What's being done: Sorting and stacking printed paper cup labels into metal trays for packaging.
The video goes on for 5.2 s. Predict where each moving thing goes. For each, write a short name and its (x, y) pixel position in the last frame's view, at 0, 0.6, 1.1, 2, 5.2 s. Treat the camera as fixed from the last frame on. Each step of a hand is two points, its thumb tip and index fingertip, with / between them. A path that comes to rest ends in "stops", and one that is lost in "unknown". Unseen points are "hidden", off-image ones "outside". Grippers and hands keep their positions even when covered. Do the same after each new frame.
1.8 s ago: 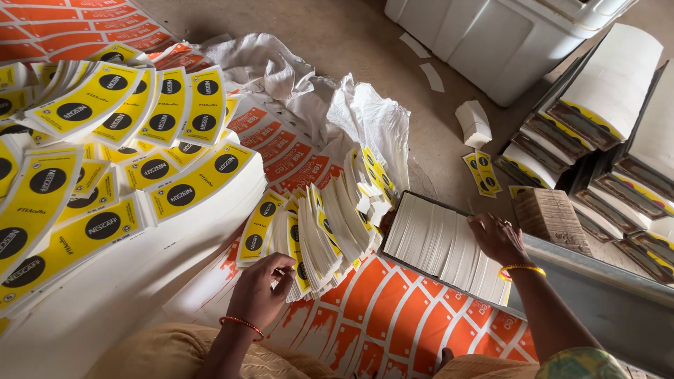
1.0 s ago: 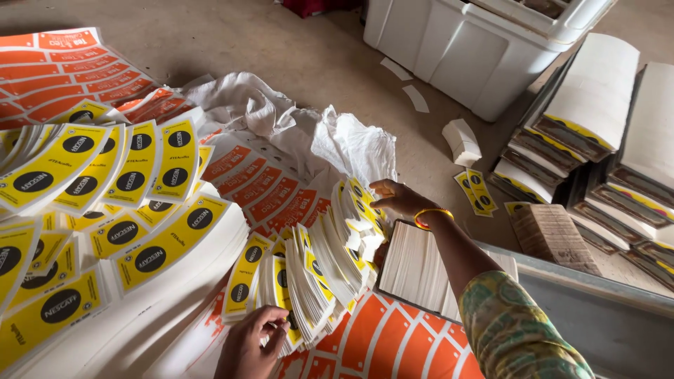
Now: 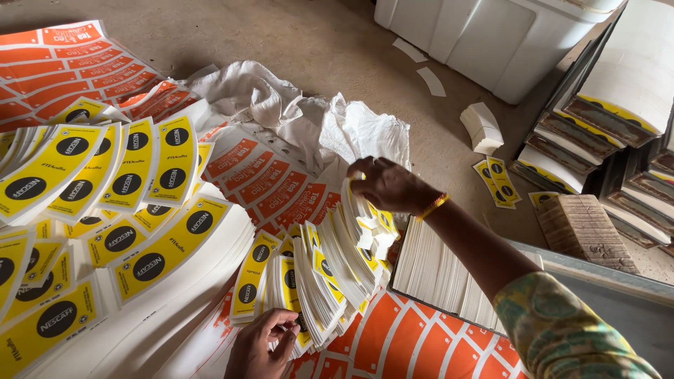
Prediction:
stack of yellow Nescafe cup labels: (362, 208) (362, 208) (362, 208) (368, 202) outside
stack of yellow Nescafe cup labels: (381, 216) (381, 216) (384, 207) (393, 207) (413, 278)
left hand: (296, 328)/(295, 314) (293, 328)/(292, 314) (301, 330)/(300, 316) (366, 167)/(352, 186) outside
right hand: (355, 193)/(360, 193) (375, 194)/(395, 169) (374, 181)/(379, 199) (378, 186)/(375, 204) (428, 269)/(413, 271)

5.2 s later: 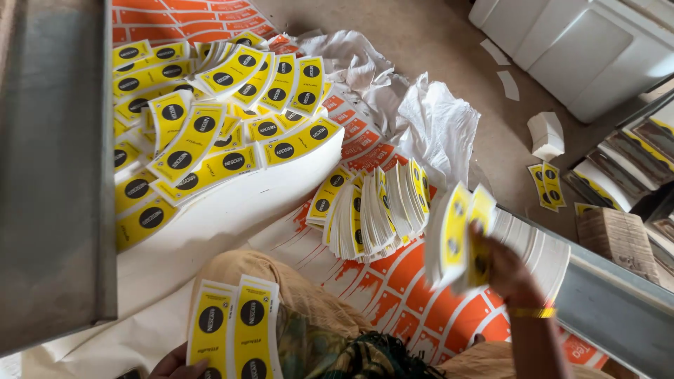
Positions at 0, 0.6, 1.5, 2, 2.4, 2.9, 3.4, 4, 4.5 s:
stack of yellow Nescafe cup labels: (234, 332) (244, 342) (248, 342) (281, 334) (324, 329) (236, 338) (230, 332) (247, 337) (247, 337)
stack of yellow Nescafe cup labels: (461, 238) (407, 293) (407, 293) (407, 293) (407, 293) (406, 288) (406, 290) (423, 279) (430, 273)
left hand: (200, 362)/(206, 344) (230, 346)/(223, 333) (242, 373)/(237, 318) (241, 294)/(274, 287) (278, 296)/(315, 276) (244, 315)/(236, 295) (226, 307)/(188, 287) (413, 291)/(402, 257) (413, 287)/(413, 263)
right hand: (477, 234)/(461, 235) (365, 285)/(361, 273) (257, 359)/(265, 308) (381, 280)/(386, 272) (341, 318)/(337, 278) (420, 276)/(437, 274) (419, 279)/(428, 278) (436, 295)/(436, 274) (442, 294)/(447, 270)

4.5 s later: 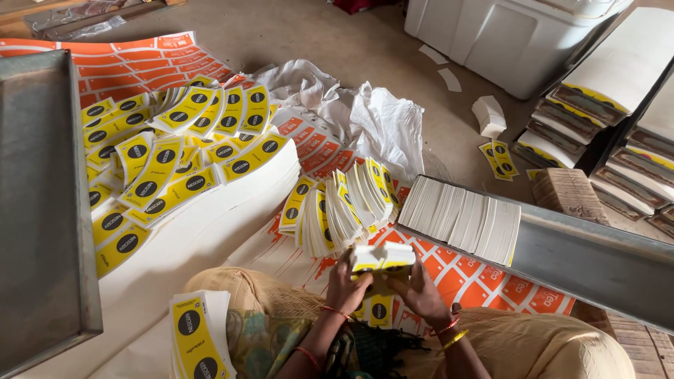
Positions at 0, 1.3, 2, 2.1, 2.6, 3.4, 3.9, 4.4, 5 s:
stack of yellow Nescafe cup labels: (381, 260) (373, 285) (377, 284) (372, 280) (358, 290) (346, 281) (372, 285) (392, 270) (381, 278)
left hand: (368, 275)/(365, 255) (345, 250)/(359, 259) (341, 254)/(364, 265) (333, 252)/(351, 268) (326, 251)/(362, 255) (353, 271)/(346, 257) (379, 274)/(359, 258) (371, 250)/(377, 254) (363, 255)/(368, 268)
right hand: (388, 275)/(392, 253) (384, 257)/(382, 266) (397, 249)/(383, 258) (416, 245)/(397, 259) (375, 257)/(380, 251) (425, 250)/(432, 249) (431, 249)/(432, 249) (409, 247)/(403, 248) (390, 255)/(391, 254)

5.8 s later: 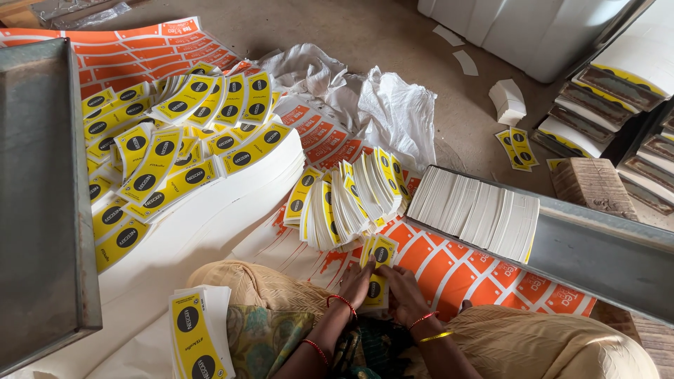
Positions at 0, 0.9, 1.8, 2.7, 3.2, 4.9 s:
stack of yellow Nescafe cup labels: (376, 271) (404, 272) (392, 257) (395, 272) (385, 259) (562, 232)
left hand: (371, 257)/(368, 272) (394, 289)/(391, 258) (399, 268)/(390, 247) (395, 284)/(388, 260) (397, 270)/(385, 247) unknown
right hand: (379, 265)/(382, 270) (403, 287)/(401, 257) (395, 271)/(418, 229) (400, 289)/(398, 261) (391, 275)/(387, 235) (540, 230)/(573, 226)

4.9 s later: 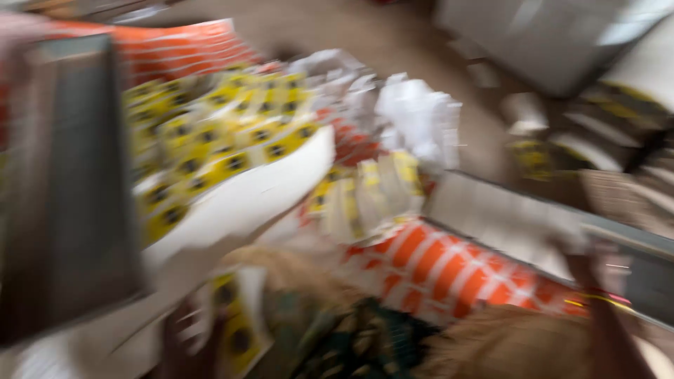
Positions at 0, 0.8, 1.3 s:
stack of yellow Nescafe cup labels: hidden (271, 315) (284, 294)
stack of yellow Nescafe cup labels: (569, 240) (544, 261) (544, 261)
right hand: (546, 239)/(580, 237) (271, 334)/(268, 318) (287, 322)/(303, 237)

